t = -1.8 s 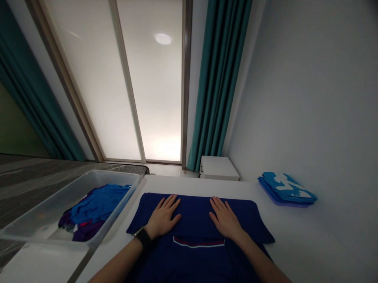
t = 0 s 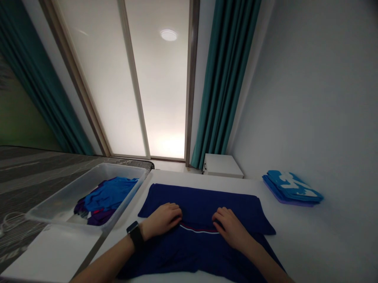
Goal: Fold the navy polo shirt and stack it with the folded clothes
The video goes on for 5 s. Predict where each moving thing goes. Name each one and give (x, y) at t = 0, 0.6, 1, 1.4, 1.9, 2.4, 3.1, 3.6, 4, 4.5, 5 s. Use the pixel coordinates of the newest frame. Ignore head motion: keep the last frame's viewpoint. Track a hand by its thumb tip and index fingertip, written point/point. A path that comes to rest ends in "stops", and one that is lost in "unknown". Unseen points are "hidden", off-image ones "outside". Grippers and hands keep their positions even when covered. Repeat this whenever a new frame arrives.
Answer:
navy polo shirt: (201, 224) (201, 223) (197, 216) (194, 215) (195, 214) (197, 215) (198, 218) (199, 218) (203, 219) (203, 225) (203, 225)
left hand: (180, 218)/(180, 221) (151, 203)/(154, 196) (150, 207)/(155, 196) (151, 210)/(155, 199) (149, 210)/(152, 201) (136, 223)/(146, 215) (136, 220)/(142, 219) (145, 220)/(142, 217) (139, 220)/(145, 212) (170, 229)/(181, 212) (170, 228)/(181, 212)
right hand: (217, 223)/(213, 225) (184, 206)/(179, 207) (159, 188)/(154, 188) (156, 186)/(157, 186) (156, 187)/(154, 187) (154, 215)/(155, 213) (156, 222)/(154, 221) (181, 215)/(173, 214) (196, 220)/(184, 220) (201, 222)/(186, 217) (222, 223)/(206, 215)

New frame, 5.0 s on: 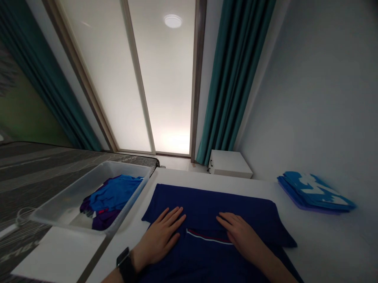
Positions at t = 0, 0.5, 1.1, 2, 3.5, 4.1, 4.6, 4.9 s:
left hand: (176, 234)/(188, 217) (177, 233)/(188, 217) (188, 228)/(199, 214) (250, 216)/(253, 205) (250, 216)/(255, 205) (232, 192)/(231, 194) (276, 256)/(269, 243) (274, 244)/(270, 241)
right hand: (233, 230)/(215, 219) (244, 234)/(226, 224) (256, 241)/(233, 224) (295, 238)/(293, 224) (267, 201)/(264, 192) (273, 208)/(266, 194) (274, 210)/(270, 202) (271, 203)/(267, 196)

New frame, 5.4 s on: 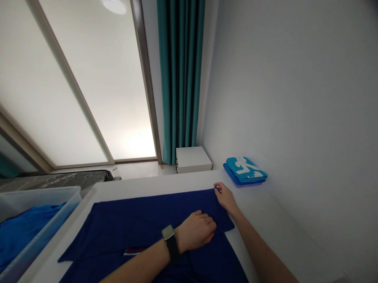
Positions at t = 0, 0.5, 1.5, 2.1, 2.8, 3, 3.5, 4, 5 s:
navy polo shirt: (157, 238) (161, 238) (159, 241) (163, 233) (161, 215) (161, 213) (158, 215) (149, 233) (156, 236)
left hand: (213, 235)/(211, 234) (198, 211)/(205, 201) (152, 216)/(158, 201) unknown
right hand: (217, 190)/(213, 185) (216, 190)/(212, 185) (201, 205)/(202, 192) (190, 207)/(194, 194) (188, 189)/(190, 180) (188, 188)/(190, 181) (178, 211)/(184, 218) (191, 254)/(186, 260) (168, 260)/(160, 247)

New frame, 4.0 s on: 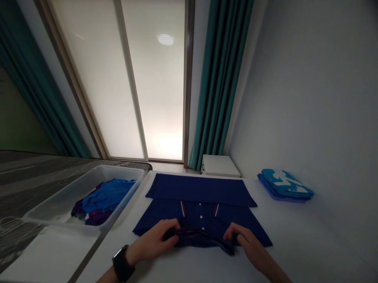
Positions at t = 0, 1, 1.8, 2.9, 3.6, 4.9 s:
navy polo shirt: (201, 209) (202, 216) stops
left hand: (178, 234)/(178, 236) (193, 266)/(202, 234) (169, 254)/(178, 237) (153, 251)/(159, 251) (157, 258)/(166, 254) (178, 269)/(188, 264)
right hand: (234, 236)/(230, 241) (212, 238)/(203, 227) (194, 247)/(190, 228) (179, 274)/(173, 251) outside/(174, 253) (237, 244)/(226, 242)

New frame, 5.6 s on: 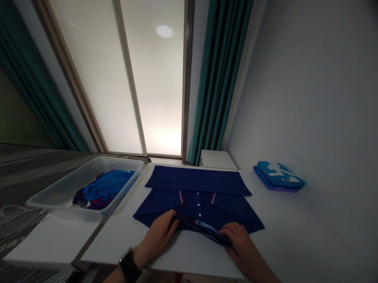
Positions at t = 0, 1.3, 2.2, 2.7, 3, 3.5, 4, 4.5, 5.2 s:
left hand: (177, 220)/(178, 221) (174, 216)/(178, 212) (197, 218)/(196, 201) (195, 213)/(195, 201) (195, 214)/(195, 201) (191, 211)/(192, 197) (191, 224)/(195, 205) (179, 232)/(187, 225) (173, 176)/(177, 172)
right hand: (229, 244)/(219, 235) (220, 213)/(217, 204) (200, 213)/(199, 200) (200, 213)/(199, 200) (200, 212)/(199, 199) (206, 212)/(204, 201) (208, 224)/(205, 208) (221, 236)/(210, 226) (224, 180)/(219, 176)

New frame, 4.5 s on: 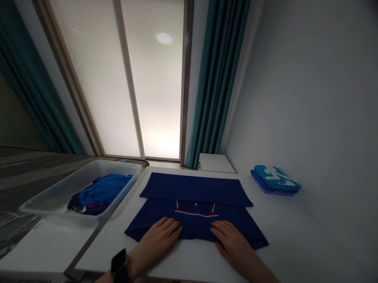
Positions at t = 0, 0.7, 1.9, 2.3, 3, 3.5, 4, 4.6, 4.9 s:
navy polo shirt: (196, 206) (196, 208) (196, 205) (196, 196) (197, 211) (196, 215) (198, 217) stops
left hand: (176, 238)/(185, 231) (171, 180)/(176, 176) (161, 173)/(160, 175) (160, 164)/(159, 166) (137, 219)/(140, 215) (137, 229)/(141, 226) (142, 230)/(142, 228) (135, 235)/(140, 236) (139, 239)/(141, 239)
right hand: (219, 242)/(209, 231) (222, 184)/(217, 180) (232, 178)/(233, 180) (237, 172)/(238, 174) (258, 226)/(257, 224) (261, 238)/(259, 235) (262, 246)/(259, 244) stops

